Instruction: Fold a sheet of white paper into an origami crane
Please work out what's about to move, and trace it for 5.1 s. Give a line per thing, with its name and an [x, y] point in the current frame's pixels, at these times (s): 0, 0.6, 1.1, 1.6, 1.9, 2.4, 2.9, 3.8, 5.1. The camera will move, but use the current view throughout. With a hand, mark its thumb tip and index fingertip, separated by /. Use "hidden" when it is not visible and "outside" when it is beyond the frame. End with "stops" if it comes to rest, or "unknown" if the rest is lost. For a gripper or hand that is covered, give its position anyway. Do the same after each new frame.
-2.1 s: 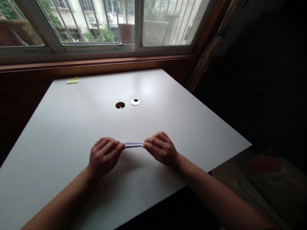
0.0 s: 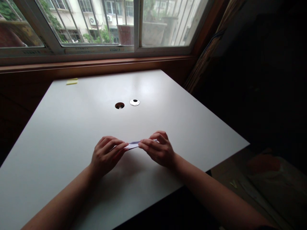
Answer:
folded white paper: [131, 145] [132, 145] [132, 145] [132, 145] [132, 145] [131, 145] [132, 146] [127, 142] [124, 130]
left hand: [124, 148]/[128, 144] [125, 150]/[131, 147] [126, 151]/[131, 149] [129, 152]/[135, 150] [128, 153]/[133, 150] [126, 152]/[131, 150] [127, 152]/[133, 150] [120, 147]/[127, 143] [123, 139]/[123, 138]
right hand: [144, 147]/[139, 146] [144, 147]/[140, 145] [142, 149]/[139, 146] [141, 152]/[137, 151] [141, 151]/[138, 150] [142, 151]/[138, 150] [141, 151]/[138, 151] [152, 144]/[151, 144] [133, 138]/[132, 144]

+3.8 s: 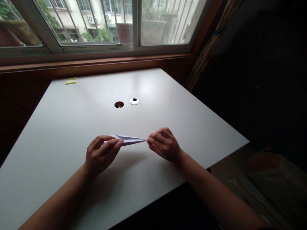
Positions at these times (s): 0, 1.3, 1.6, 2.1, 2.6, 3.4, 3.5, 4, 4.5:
folded white paper: [125, 140] [122, 128] [113, 131] [117, 118] [115, 114] [121, 113] [122, 114] [125, 119] [126, 118]
left hand: [118, 145]/[125, 141] [121, 137]/[122, 136] [118, 136]/[116, 142] [123, 124]/[123, 127] [121, 117]/[119, 121] [116, 116]/[111, 110] [111, 116]/[100, 107] [123, 120]/[122, 117] [125, 121]/[124, 119]
right hand: [150, 142]/[149, 142] [131, 137]/[130, 143] [124, 143]/[124, 149] [124, 135]/[126, 139] [128, 131]/[130, 134] [144, 116]/[143, 117] [146, 114]/[145, 116] stops

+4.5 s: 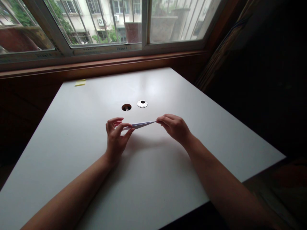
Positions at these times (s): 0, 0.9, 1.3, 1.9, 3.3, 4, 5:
folded white paper: [134, 126] [138, 131] [138, 132] [139, 132] [135, 129] [141, 132] [133, 125]
left hand: [133, 129]/[132, 127] [138, 135]/[139, 134] [138, 136]/[141, 135] [134, 134]/[137, 134] [130, 131]/[133, 131] [137, 135]/[139, 134] [138, 131]/[137, 137]
right hand: [159, 122]/[156, 122] [145, 135]/[142, 134] [144, 136]/[143, 135] [152, 131]/[149, 132] [164, 124]/[161, 124] [151, 135]/[147, 132] [145, 132]/[147, 136]

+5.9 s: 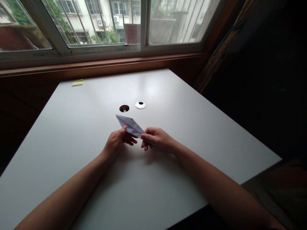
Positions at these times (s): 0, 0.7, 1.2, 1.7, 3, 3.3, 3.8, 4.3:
folded white paper: [131, 127] [129, 127] [125, 129] [124, 127] [137, 132] stops
left hand: [127, 127]/[134, 135] [135, 135]/[135, 140] [132, 132]/[130, 137] [128, 128]/[123, 119] [133, 134]/[134, 134] [135, 137]/[137, 136] [135, 138]/[137, 137] [133, 136]/[135, 136]
right hand: [142, 135]/[144, 139] [142, 137]/[144, 141] [141, 140]/[142, 143] [143, 136]/[144, 138] [146, 133]/[144, 124] [144, 137]/[142, 135] [145, 134]/[142, 134] [150, 130]/[145, 131]

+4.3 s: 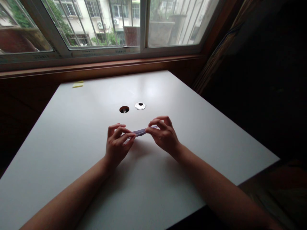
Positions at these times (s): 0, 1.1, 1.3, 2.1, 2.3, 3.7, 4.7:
left hand: [134, 136]/[135, 136] [136, 138]/[138, 136] [135, 138]/[138, 137] [134, 136]/[136, 136] [133, 135]/[135, 134] [132, 134]/[134, 129] [134, 138]/[143, 134]
right hand: [150, 131]/[146, 132] [146, 136]/[144, 135] [145, 137]/[143, 136] [151, 134]/[150, 133] [155, 131]/[155, 131] [152, 129]/[151, 131] [150, 131]/[147, 133]

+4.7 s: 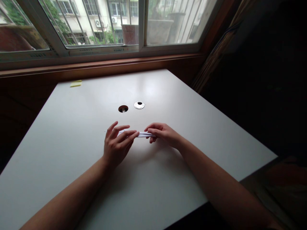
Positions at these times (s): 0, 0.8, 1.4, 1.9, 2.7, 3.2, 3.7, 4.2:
left hand: [133, 138]/[142, 134] [134, 137]/[139, 131] [135, 139]/[138, 138] [136, 140]/[138, 138] [135, 140]/[138, 139] [134, 139]/[137, 138] [134, 140]/[138, 137] [136, 139]/[137, 132]
right hand: [149, 131]/[146, 133] [150, 130]/[146, 129] [150, 130]/[146, 130] [148, 137]/[145, 138] [150, 134]/[149, 137] [154, 132]/[152, 134] [148, 137]/[144, 135] [151, 130]/[149, 131]

